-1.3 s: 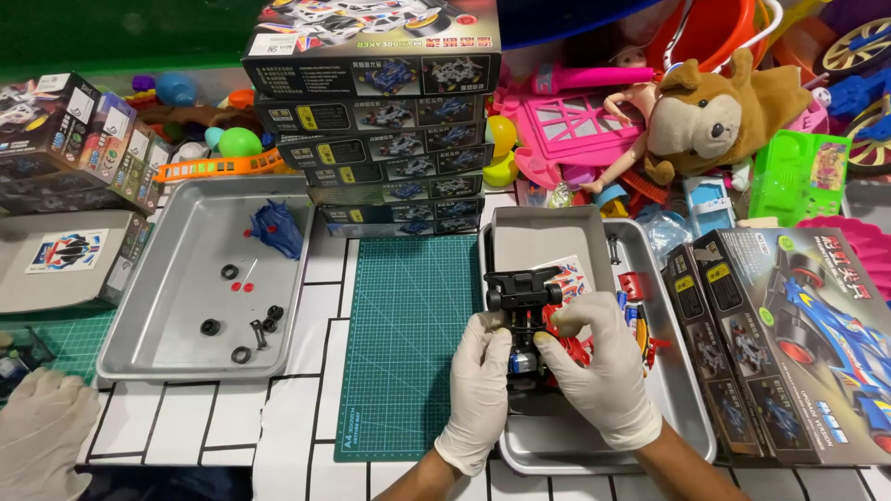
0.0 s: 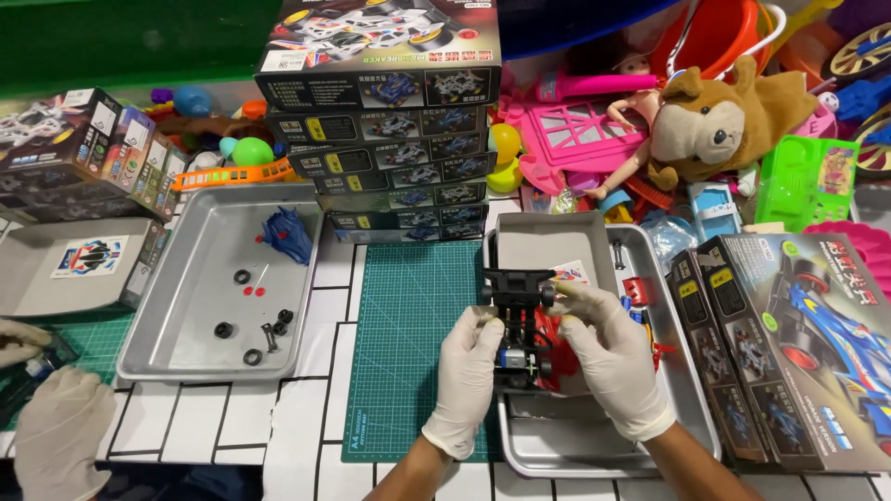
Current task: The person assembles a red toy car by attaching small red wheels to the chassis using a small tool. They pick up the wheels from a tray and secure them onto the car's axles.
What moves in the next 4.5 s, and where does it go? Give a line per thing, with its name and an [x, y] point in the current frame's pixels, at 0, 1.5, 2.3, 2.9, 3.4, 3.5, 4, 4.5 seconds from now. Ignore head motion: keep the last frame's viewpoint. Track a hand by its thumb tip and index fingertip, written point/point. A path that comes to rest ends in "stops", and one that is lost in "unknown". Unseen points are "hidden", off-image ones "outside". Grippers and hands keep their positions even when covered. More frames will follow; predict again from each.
black toy car chassis: [518, 327] [453, 293] [500, 304] [532, 311] [518, 313] [516, 313] [520, 315] [523, 335]
red toy car body shell: [558, 354] [541, 318] [562, 315] [550, 333] [532, 321] [529, 315] [530, 317] [529, 331]
left hand: [497, 322]/[502, 327] [445, 309]/[444, 281] [495, 322]/[498, 287] [539, 352]/[531, 303] [521, 337]/[513, 300] [515, 332]/[508, 293] [512, 329]/[511, 294] [495, 326]/[512, 297]
right hand: [568, 323]/[558, 284] [568, 333]/[550, 308] [579, 324]/[572, 295] [566, 332]/[560, 305] [553, 347]/[561, 292] [531, 381]/[540, 301] [532, 379]/[544, 304] [527, 391]/[548, 317]

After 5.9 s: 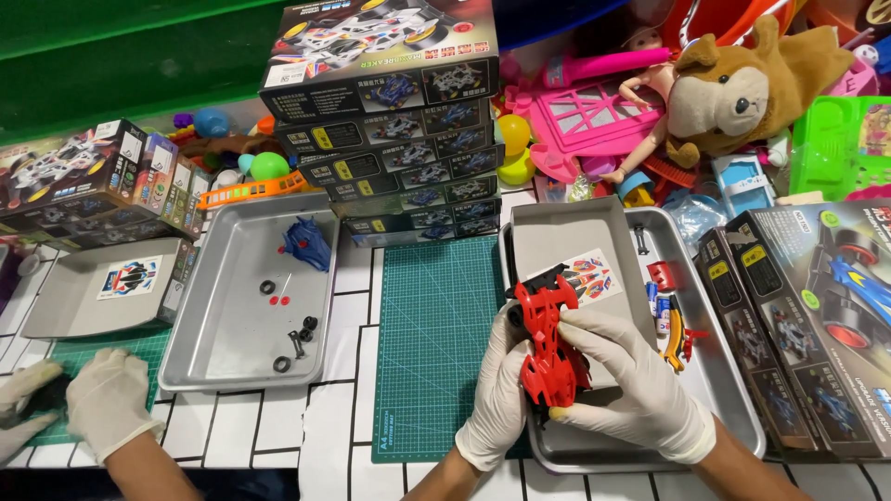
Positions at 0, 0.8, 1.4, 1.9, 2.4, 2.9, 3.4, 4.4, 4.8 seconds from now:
black toy car chassis: [543, 342] [540, 335] [533, 328] [535, 327] [529, 317] [478, 297] [484, 297] [495, 304] [496, 306]
red toy car body shell: [548, 342] [546, 334] [540, 321] [539, 321] [527, 309] [476, 287] [481, 290] [492, 298] [494, 298]
left hand: [528, 337]/[534, 297] [529, 333]/[541, 294] [547, 338]/[534, 283] [540, 327]/[538, 286] [541, 327]/[534, 294] [489, 303]/[477, 275] [489, 301]/[477, 274] [507, 311]/[493, 291] [513, 314]/[491, 288]
right hand: [551, 409]/[567, 328] [546, 391]/[558, 324] [559, 403]/[554, 312] [560, 374]/[550, 316] [611, 358]/[588, 300] [576, 343]/[549, 324] [577, 340]/[562, 336] [543, 335]/[538, 331] [549, 332]/[546, 337]

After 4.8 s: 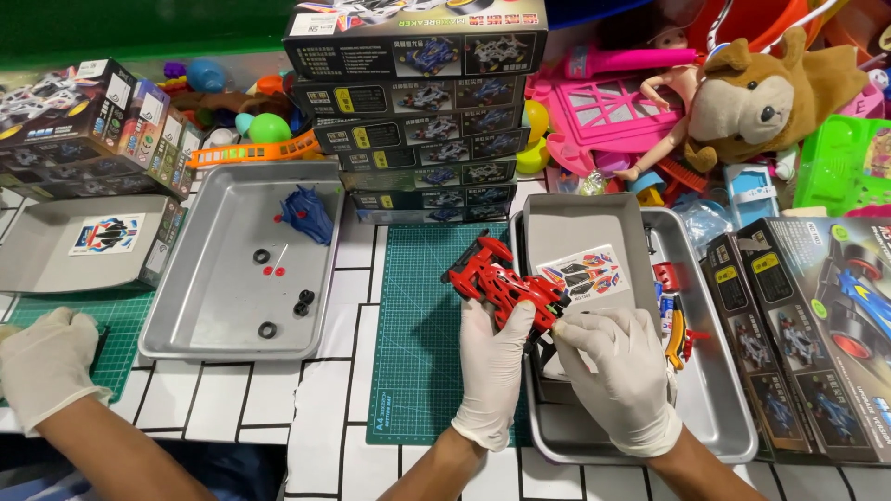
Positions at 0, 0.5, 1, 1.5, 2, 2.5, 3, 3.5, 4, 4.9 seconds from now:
black toy car chassis: [508, 294] [508, 292] [509, 295] [513, 298] [508, 294] [510, 296] [503, 292] [481, 279] [493, 280] [525, 302]
red toy car body shell: [507, 285] [507, 285] [507, 288] [512, 291] [505, 287] [506, 288] [500, 285] [477, 272] [491, 274] [526, 296]
left hand: [527, 302]/[503, 275] [530, 302]/[502, 272] [532, 308]/[499, 268] [538, 312]/[507, 276] [528, 303]/[504, 270] [531, 306]/[513, 280] [522, 298]/[496, 265] [497, 287]/[471, 253] [506, 292]/[486, 268] [550, 316]/[531, 281]
right hand: [561, 324]/[562, 328] [562, 323]/[563, 328] [566, 324]/[566, 316] [567, 327]/[578, 327] [566, 325]/[565, 321] [553, 334]/[569, 320] [593, 322]/[600, 306] [635, 331]/[636, 317] [621, 334]/[626, 336] [598, 339]/[608, 329]

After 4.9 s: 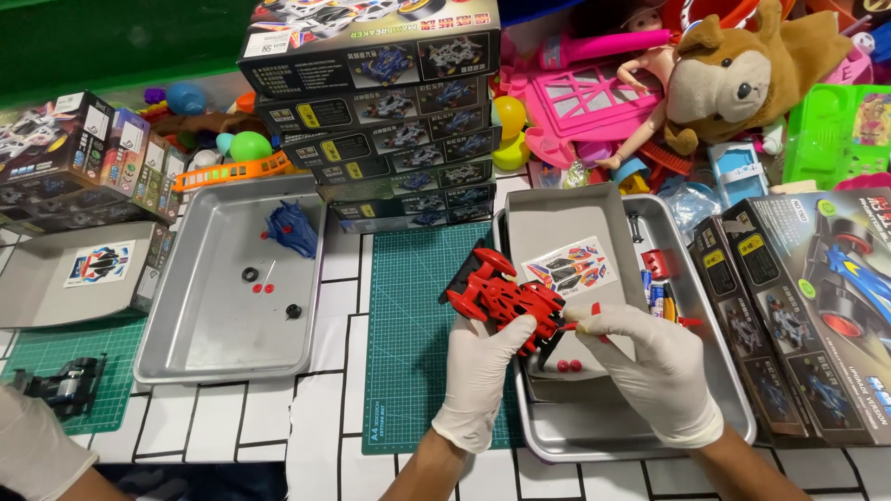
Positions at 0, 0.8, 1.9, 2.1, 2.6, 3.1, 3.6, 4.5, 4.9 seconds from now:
black toy car chassis: [507, 303] [505, 316] [501, 324] [503, 322] [501, 320] [500, 318] [503, 314] [520, 317] [523, 318]
red toy car body shell: [507, 298] [505, 310] [502, 317] [504, 315] [503, 313] [502, 311] [504, 307] [522, 310] [524, 311]
small red rear wing: [599, 321] hidden hidden hidden [570, 351] [566, 350] [568, 351] hidden hidden
left hand: [531, 316]/[512, 282] [527, 316]/[511, 287] [520, 315]/[504, 290] [522, 316]/[507, 292] [516, 311]/[501, 291] [516, 309]/[504, 291] [517, 310]/[505, 290] [542, 323]/[532, 305] [542, 322]/[530, 302]
right hand: [579, 337]/[587, 327] [568, 343]/[563, 327] [567, 355]/[557, 323] [575, 349]/[558, 323] [564, 349]/[555, 322] [560, 355]/[555, 322] [574, 348]/[553, 327] [570, 331]/[577, 330] [568, 331]/[573, 327]

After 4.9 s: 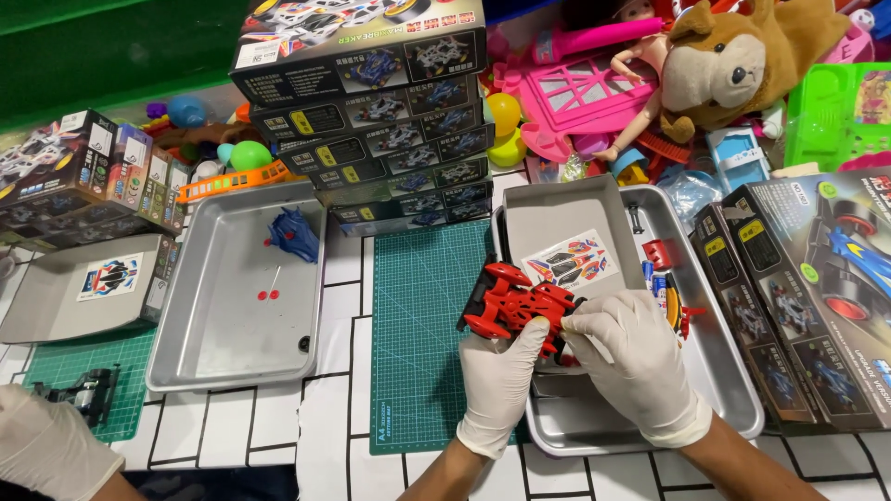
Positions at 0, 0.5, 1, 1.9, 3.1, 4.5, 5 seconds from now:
black toy car chassis: [522, 315] [513, 311] [521, 320] [479, 294] [510, 307] [559, 345] [556, 344]
red toy car body shell: [522, 308] [512, 306] [521, 315] [476, 289] [510, 301] [560, 340] [559, 340]
small red rear wing: hidden [574, 331] [588, 337] [524, 326] [542, 364] [556, 411] [557, 410]
small red roller wheel: hidden hidden hidden [557, 315] hidden [600, 289] [598, 287]
left hand: [540, 318]/[528, 298] [529, 315]/[513, 294] [542, 329]/[511, 288] [488, 292]/[487, 271] [516, 308]/[517, 288] [560, 341]/[568, 334] [562, 338]/[564, 338]
right hand: [567, 325]/[572, 321] [577, 330]/[599, 310] [570, 335]/[570, 278] [597, 306]/[602, 273] [583, 328]/[592, 360] [612, 296]/[598, 273] [606, 295]/[595, 272]

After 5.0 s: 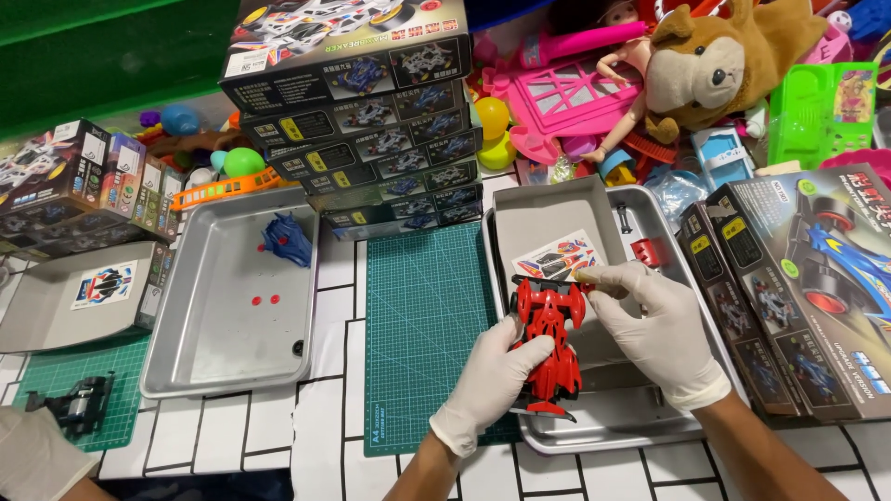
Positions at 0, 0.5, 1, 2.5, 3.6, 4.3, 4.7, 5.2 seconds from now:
black toy car chassis: [546, 344] [544, 342] [510, 317] [521, 329] [538, 339] stops
red toy car body shell: [548, 340] [545, 336] [510, 310] [522, 322] [538, 334] stops
small red rear wing: [547, 409] [547, 406] [537, 373] [561, 380] [572, 402] stops
small red roller wheel: [586, 287] [582, 281] [523, 246] [523, 254] [550, 268] [554, 272] stops
left hand: [551, 337]/[554, 338] [548, 338]/[551, 332] [509, 311]/[511, 291] [532, 326]/[535, 302] [551, 339]/[559, 309] [556, 344]/[557, 323] [554, 343]/[558, 326] [553, 346]/[555, 314]
right hand: [594, 295]/[582, 272] [598, 291]/[589, 262] [601, 301]/[591, 306] [587, 311]/[577, 309] [581, 302]/[575, 290] [584, 305]/[573, 295] [581, 305]/[573, 295] [576, 316]/[572, 307]

